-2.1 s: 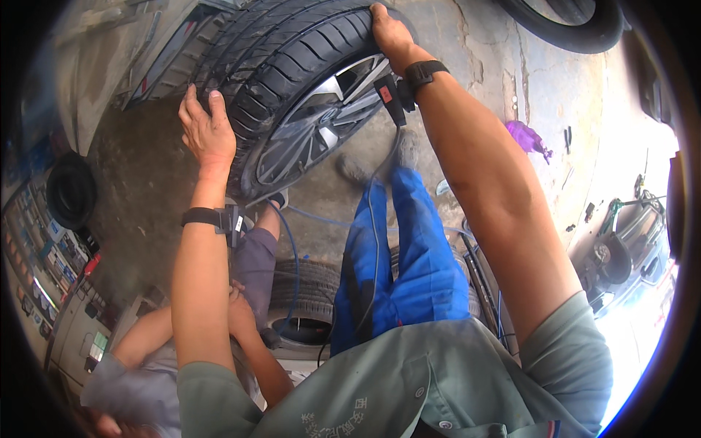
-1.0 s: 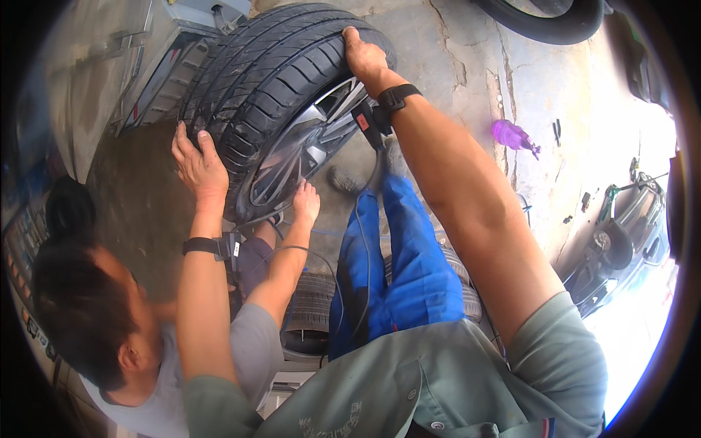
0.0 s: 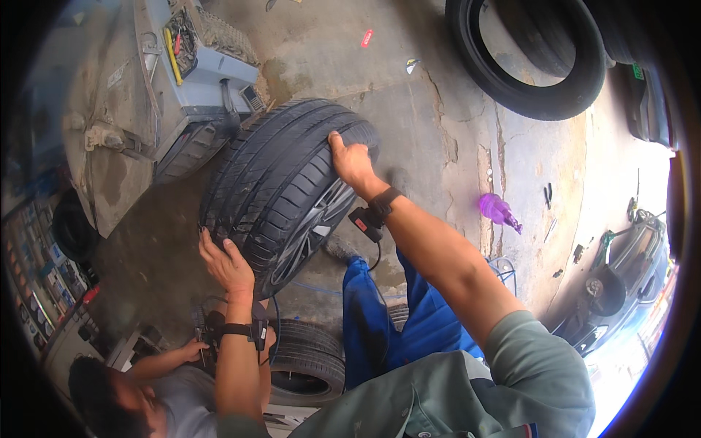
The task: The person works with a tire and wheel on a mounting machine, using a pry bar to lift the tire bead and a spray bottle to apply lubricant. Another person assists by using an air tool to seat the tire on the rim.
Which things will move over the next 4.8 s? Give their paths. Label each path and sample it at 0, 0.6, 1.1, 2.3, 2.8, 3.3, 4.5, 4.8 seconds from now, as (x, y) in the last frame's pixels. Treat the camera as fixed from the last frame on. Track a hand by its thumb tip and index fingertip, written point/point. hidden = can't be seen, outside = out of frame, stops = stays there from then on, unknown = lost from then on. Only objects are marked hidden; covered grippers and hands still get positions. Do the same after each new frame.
black tire on alloy wheel: (287, 192) (321, 123) (351, 67) outside outside outside outside outside
left hand: (226, 238)/(204, 228) (267, 122)/(238, 124) (269, 137)/(269, 160) outside outside stops
right hand: (330, 140)/(335, 134) (351, 170)/(384, 144) (364, 29)/(391, 40) unknown

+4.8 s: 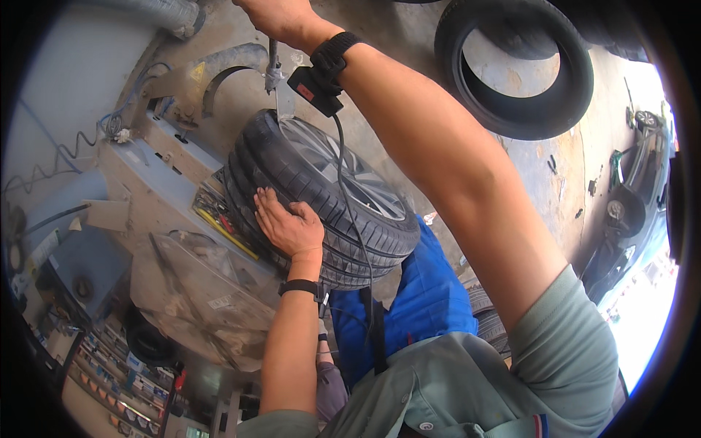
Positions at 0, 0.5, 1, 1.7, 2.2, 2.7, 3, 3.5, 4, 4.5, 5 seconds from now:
black tire on alloy wheel: (320, 199) (320, 203) (330, 205) (337, 208) (343, 189) (333, 166) (337, 156) (346, 193) (372, 247) (385, 246) (393, 242)
bead breaker lever with black handle and blade: (273, 74) (262, 79) (268, 91) (277, 107) (283, 71) (298, 55) (295, 40) (293, 61) stops
left hand: (289, 204)/(268, 187) (296, 200)/(278, 184) (289, 202)/(273, 184) (295, 207)/(281, 188) (306, 211)/(291, 191) (302, 203)/(285, 184) (326, 209)/(305, 192) (371, 260)/(353, 247) (388, 319)/(377, 311) (341, 270)/(354, 264) (355, 271)/(367, 261)
right hand: outside/(249, 7) outside/(263, 1) (259, 66)/(269, 79) (295, 57)/(296, 64) outside outside outside (402, 115)/(401, 131) (399, 244)/(404, 240) (419, 256)/(416, 247) (425, 260)/(415, 248)

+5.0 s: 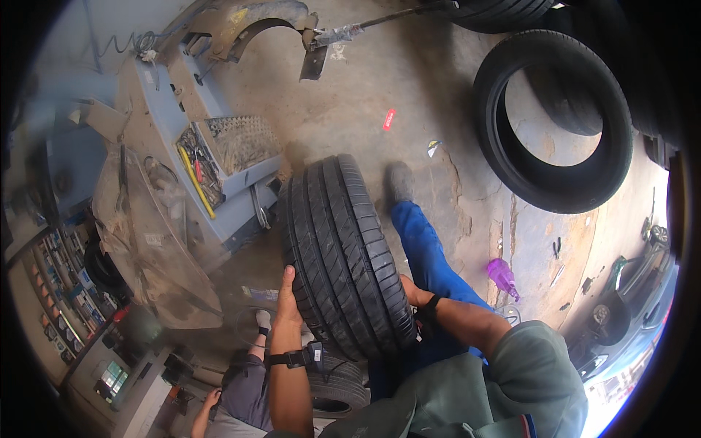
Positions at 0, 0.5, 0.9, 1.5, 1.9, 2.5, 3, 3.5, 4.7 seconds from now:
black tire on alloy wheel: (345, 257) (318, 204) (323, 179) (291, 159) (289, 175) (278, 158) (265, 155) (264, 154) (247, 165)
bead breaker lever with black handle and blade: (335, 36) (335, 36) (335, 36) (300, 30) (288, 60) (287, 49) (283, 41) (281, 45) (182, 39)
left hand: (284, 268)/(306, 265) (265, 256)/(261, 239) (295, 213)/(269, 185) (240, 130)/(233, 108) (230, 126)/(228, 109) (219, 142)/(216, 119) (216, 144)/(210, 115) (217, 149)/(212, 118) (209, 161)/(208, 132)
right hand: (375, 292)/(370, 276) (378, 223)/(374, 214) (388, 139)/(401, 129) outside outside outside outside outside (181, 18)/(201, 33)

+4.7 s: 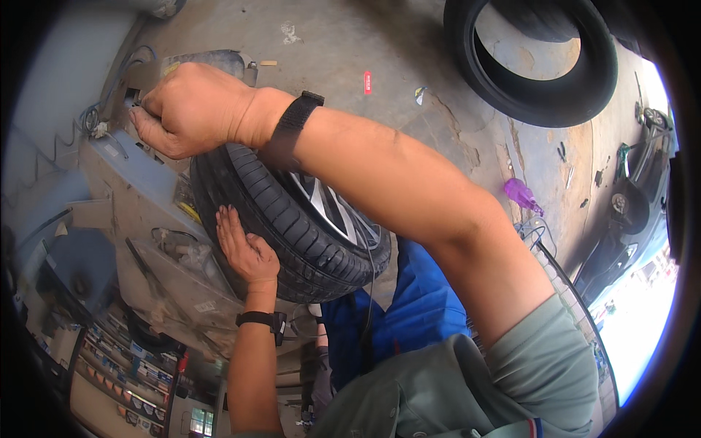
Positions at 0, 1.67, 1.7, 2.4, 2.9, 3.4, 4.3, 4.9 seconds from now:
black tire on alloy wheel: (290, 219) (231, 193) (231, 193) (240, 187) (237, 187) (234, 180) (232, 174) (228, 162)
bead breaker lever with black handle and blade: (134, 101) (252, 98) (253, 98) (244, 103) (249, 105) (258, 97) (254, 103) (253, 104)
left hand: (249, 233)/(232, 204) (236, 223)/(221, 197) (236, 224)/(221, 199) (237, 221)/(221, 195) (237, 220)/(221, 195) (235, 218)/(221, 192) (232, 216)/(219, 192) (231, 210)/(220, 188)
right hand: (137, 122)/(173, 121) (276, 107)/(256, 115) (276, 108)/(256, 115) (274, 152)/(269, 148) (261, 130)/(269, 128) (262, 110)/(267, 108) (251, 123)/(255, 117) (252, 122)/(255, 122)

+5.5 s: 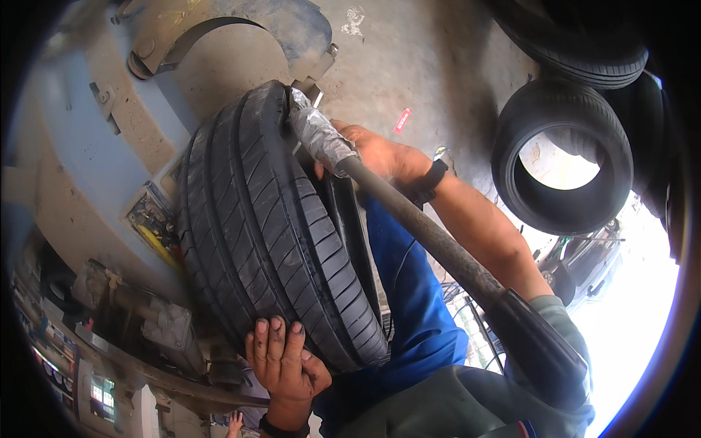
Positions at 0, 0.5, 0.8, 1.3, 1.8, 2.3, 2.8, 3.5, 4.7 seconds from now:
black tire on alloy wheel: (279, 230) (272, 206) (271, 198) (281, 199) (272, 205) (283, 230) (315, 260) (327, 277) (320, 291)
bead breaker lever with black handle and blade: (323, 137) (323, 141) (319, 142) (319, 140) (314, 145) (324, 131) (311, 123) (321, 138) (300, 135)
left hand: (300, 353)/(289, 324) (294, 346)/(292, 318) (294, 341)/(292, 320) (306, 341)/(299, 323) (297, 341)/(293, 323) (293, 358)/(300, 338) (301, 370)/(308, 349) (308, 372)/(316, 352) (315, 378)/(322, 362)
right hand: (333, 166)/(319, 161) (364, 165)/(333, 134) (361, 164)/(330, 126) (366, 155)/(342, 118) (324, 179)/(342, 154) (332, 160)/(340, 147) (330, 143)/(325, 138) (358, 188)/(355, 175) (317, 140)/(332, 130)

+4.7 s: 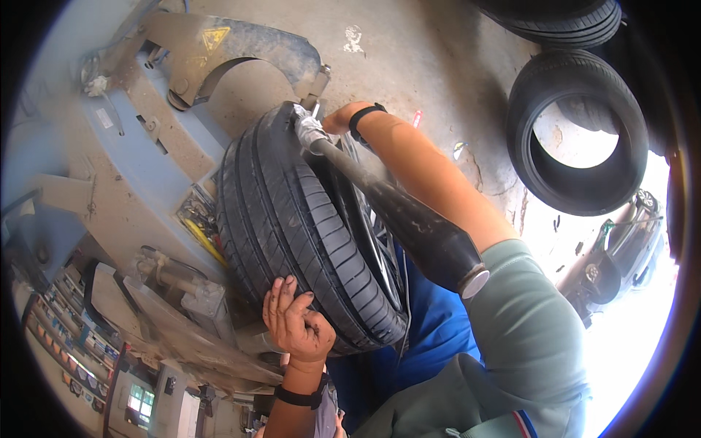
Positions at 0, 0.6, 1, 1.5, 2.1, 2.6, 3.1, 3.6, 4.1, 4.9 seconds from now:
black tire on alloy wheel: (310, 230) (317, 268) (386, 318) (405, 265) (390, 252) (408, 314) (368, 343) (347, 347) (368, 327) (375, 295)
bead breaker lever with black handle and blade: (311, 131) (318, 140) (324, 141) stops
purple spray bottle: (507, 254) (507, 254) (507, 254) (507, 254) (516, 250) (473, 266) (445, 317) (409, 246) (443, 231) (439, 102)
left hand: (304, 308)/(309, 291) (305, 327)/(309, 313) (332, 345)/(336, 334) (366, 323)/(361, 307) (363, 313)/(363, 297) (352, 342)/(357, 331) (332, 350)/(333, 344) (323, 350)/(323, 345) (333, 346)/(333, 338) (340, 330)/(340, 315)
right hand: (323, 132)/(339, 126) (338, 175)/(332, 165) (453, 332)/(443, 325) (511, 280)/(505, 276) (528, 261)/(524, 258) (522, 315)/(507, 318) (443, 391)/(450, 381) (422, 297)/(427, 283) (473, 251)/(463, 254) (466, 131)/(470, 129)

